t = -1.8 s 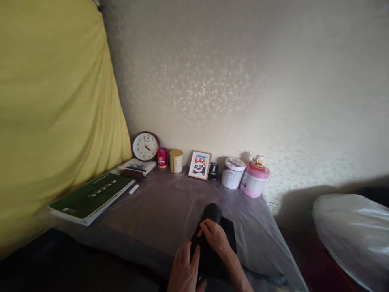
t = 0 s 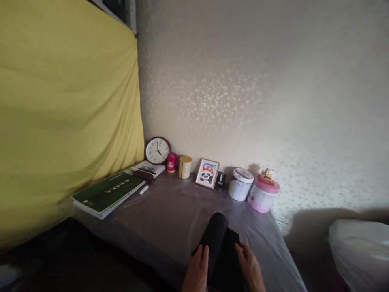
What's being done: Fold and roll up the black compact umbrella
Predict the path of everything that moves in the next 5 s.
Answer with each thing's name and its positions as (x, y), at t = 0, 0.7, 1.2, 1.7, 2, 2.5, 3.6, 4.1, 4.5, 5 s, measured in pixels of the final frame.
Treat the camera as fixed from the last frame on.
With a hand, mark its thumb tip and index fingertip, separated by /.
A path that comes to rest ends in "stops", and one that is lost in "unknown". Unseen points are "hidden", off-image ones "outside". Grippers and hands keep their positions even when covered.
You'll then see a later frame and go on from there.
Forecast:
left hand: (196, 286)/(207, 247) (198, 291)/(204, 247) (198, 284)/(200, 240) (203, 281)/(202, 252) (201, 276)/(206, 249) (201, 283)/(208, 248) (198, 281)/(205, 244) (198, 284)/(204, 244) (201, 282)/(200, 238) unknown
right hand: (237, 245)/(236, 245) (215, 227)/(216, 223) (206, 229)/(204, 231) (204, 232)/(201, 237) (205, 233)/(201, 235) (207, 229)/(201, 231) (228, 247)/(230, 241) (210, 238)/(210, 233) (205, 247)/(200, 248) (203, 249)/(201, 241)

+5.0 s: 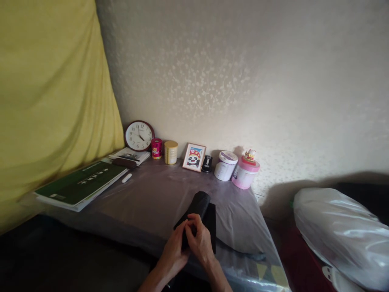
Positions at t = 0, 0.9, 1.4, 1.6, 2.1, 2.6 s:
right hand: (189, 226)/(188, 219) (193, 197)/(188, 202) (219, 200)/(215, 201) (215, 209)/(214, 209) (201, 217)/(202, 211) (192, 223)/(191, 218)

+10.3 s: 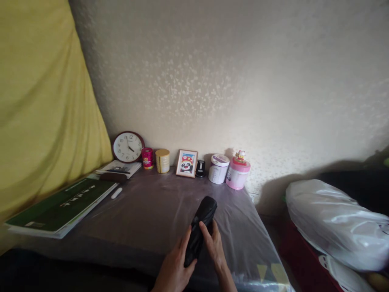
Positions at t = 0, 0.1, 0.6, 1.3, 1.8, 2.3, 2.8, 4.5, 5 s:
black compact umbrella: (199, 230) (199, 230) (198, 229) (197, 231) (195, 234) (193, 236) (198, 232) (191, 220) (196, 226)
left hand: (191, 258)/(191, 228) (189, 258)/(192, 228) (187, 256)/(194, 231) (186, 259)/(195, 236) (184, 268)/(185, 234) (179, 274)/(186, 236) (177, 270)/(186, 235) (177, 246)/(173, 240) unknown
right hand: (202, 223)/(205, 216) (202, 224)/(206, 217) (204, 228)/(204, 228) (196, 226)/(196, 226) (200, 215)/(199, 216) (197, 227)/(189, 220) (219, 226)/(217, 222) (229, 233)/(224, 231) unknown

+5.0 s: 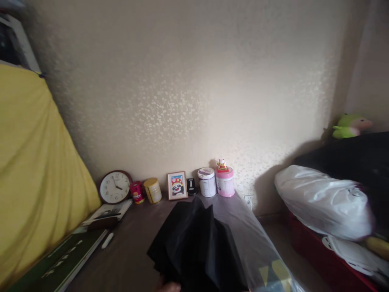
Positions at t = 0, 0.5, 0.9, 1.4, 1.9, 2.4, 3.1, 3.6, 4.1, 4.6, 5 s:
black compact umbrella: (189, 246) (195, 251) (206, 252) (208, 254) (210, 254) (208, 257) (209, 254) (209, 253) (213, 255) (210, 255) (208, 255)

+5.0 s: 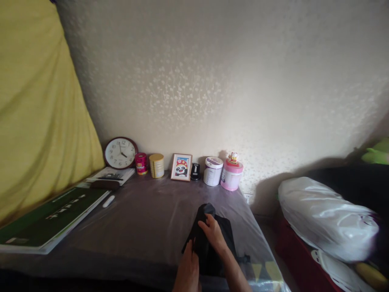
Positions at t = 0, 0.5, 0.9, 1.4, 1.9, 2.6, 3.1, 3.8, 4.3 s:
left hand: (191, 286)/(195, 248) (189, 271)/(192, 249) (197, 270)/(201, 243) (190, 257)/(199, 239) (190, 281)/(197, 240) (189, 274)/(196, 238) (190, 278)/(195, 238) (188, 267)/(186, 245) (191, 271)/(199, 242)
right hand: (201, 222)/(201, 215) (196, 224)/(191, 226) (194, 229)/(189, 232) (201, 217)/(197, 214) (218, 210)/(216, 207) (226, 226)/(224, 228) unknown

